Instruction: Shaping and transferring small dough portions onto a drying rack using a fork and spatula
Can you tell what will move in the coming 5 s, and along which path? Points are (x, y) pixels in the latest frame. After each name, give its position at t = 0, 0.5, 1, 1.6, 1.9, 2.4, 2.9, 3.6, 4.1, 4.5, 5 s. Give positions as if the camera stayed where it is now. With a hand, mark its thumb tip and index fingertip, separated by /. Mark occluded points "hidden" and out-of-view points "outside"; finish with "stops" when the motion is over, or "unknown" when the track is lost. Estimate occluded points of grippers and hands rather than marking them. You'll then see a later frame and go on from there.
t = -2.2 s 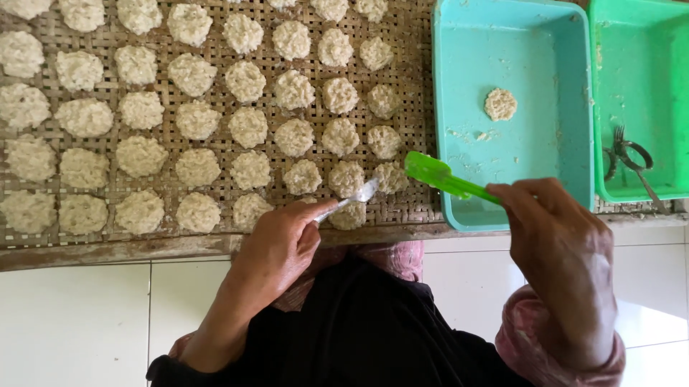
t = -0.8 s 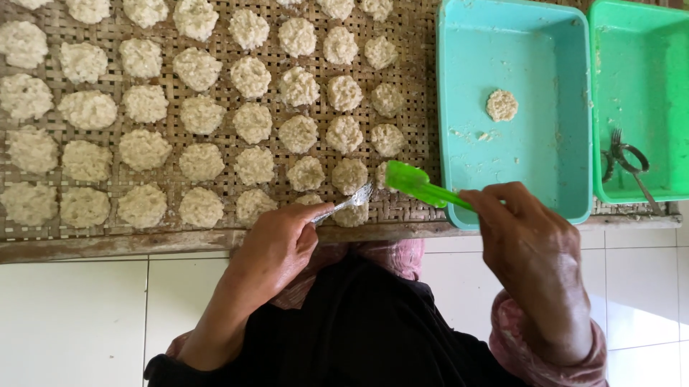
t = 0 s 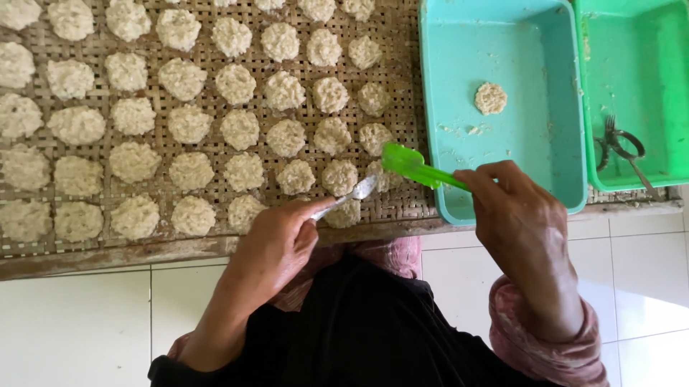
silver metal fork: (340, 201) (395, 159) (409, 156) (417, 150) (439, 140) (456, 116) (451, 111) (460, 106) (453, 106) (455, 107) (448, 101)
green plastic spatula: (439, 176) (559, 184) (526, 184) (522, 149) (574, 118) (576, 141) (581, 138) (572, 102) (553, 111) (560, 97) (558, 122)
left hand: (310, 241)/(335, 205) (358, 198)/(385, 163) (373, 191)/(399, 153) (378, 189)/(406, 150) (405, 170)/(431, 136) (434, 141)/(449, 112) (427, 138)/(441, 109) (443, 127)/(455, 106) (435, 120)/(449, 101) (436, 121)/(450, 106) (431, 117)/(444, 100)
right hand: (477, 184)/(460, 177) (603, 209)/(597, 194) (551, 214)/(550, 185) (564, 165)/(551, 146) (631, 124)/(612, 120) (615, 166)/(594, 154) (616, 165)/(607, 148) (597, 120)/(600, 95) (600, 132)/(570, 115) (592, 123)/(573, 104) (594, 137)/(567, 126)

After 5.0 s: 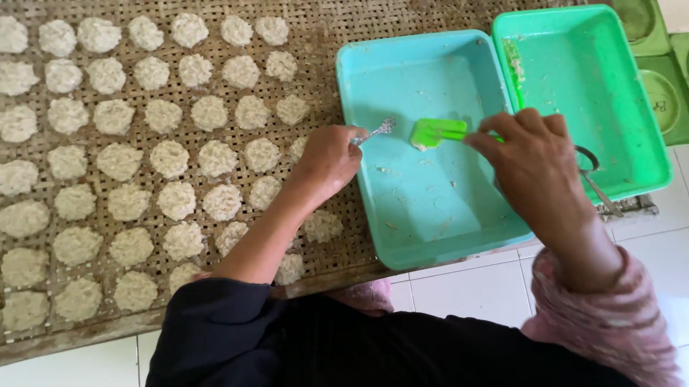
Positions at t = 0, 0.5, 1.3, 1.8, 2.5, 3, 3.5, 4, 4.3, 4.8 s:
silver metal fork: (366, 137) (368, 150) (361, 161) (310, 262) (309, 282) (304, 286) (306, 290) (310, 290) (306, 289) (303, 286)
green plastic spatula: (463, 135) (498, 116) (442, 131) (430, 241) (391, 251) (393, 251) (387, 248) (386, 251) (386, 256) (390, 248)
small round dough portion: (424, 141) (424, 141) (390, 157) (346, 242) (328, 255) stops
left hand: (352, 155)/(365, 137) (357, 170)/(366, 153) (351, 179)/(359, 166) (280, 319)/(300, 264) (279, 324)/(297, 287) (275, 327)/(291, 291) (281, 330)/(298, 292) (283, 334)/(301, 297) (289, 333)/(299, 292) (278, 333)/(291, 293)
right hand: (498, 142)/(472, 137) (539, 114)/(534, 107) (460, 107)/(454, 113) (474, 250)/(454, 229) (435, 254)/(414, 252) (440, 261)/(418, 250) (436, 260)/(416, 250) (430, 259)/(414, 255) (431, 264)/(418, 258) (434, 256)/(419, 249)

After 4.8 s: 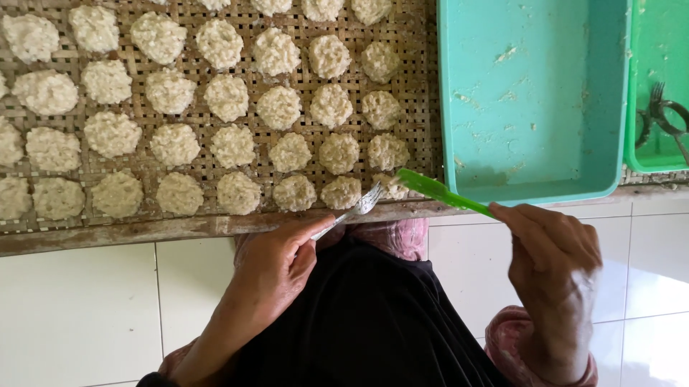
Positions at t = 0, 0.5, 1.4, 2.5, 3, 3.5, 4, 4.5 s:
silver metal fork: (344, 216) (334, 226) (354, 221) (331, 201) (344, 221) (348, 220) (344, 224) (328, 210)
green plastic spatula: (456, 200) (452, 206) (441, 208) (447, 201) (449, 206) (457, 199) (439, 214) (438, 209)
left hand: (309, 258)/(330, 221) (303, 271)/(325, 230) (326, 263)/(345, 224) (303, 241)/(323, 199) (313, 266)/(338, 222) (320, 263)/(345, 216) (314, 266)/(338, 225) (297, 254)/(318, 214)
right hand: (505, 222)/(495, 210) (506, 236)/(490, 218) (488, 233)/(472, 220) (495, 224)/(482, 210) (497, 224)/(481, 207) (500, 222)/(489, 210) (483, 239)/(472, 223) (482, 230)/(468, 215)

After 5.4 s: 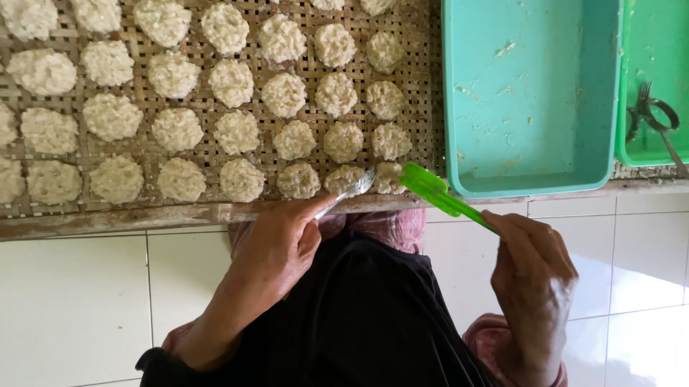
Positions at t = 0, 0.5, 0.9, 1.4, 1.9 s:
silver metal fork: (339, 199) (340, 200) (344, 194) (481, 174) (475, 169)
green plastic spatula: (456, 204) (444, 205) (470, 196) (539, 179) (531, 176)
left hand: (313, 235)/(336, 193) (311, 238)/(332, 202) (312, 236)/(334, 193) (432, 233)/(473, 183) (439, 244)/(482, 195)
right hand: (498, 231)/(486, 215) (486, 228)/(473, 216) (523, 238)/(511, 213) (559, 212)/(573, 194) (567, 235)/(569, 244)

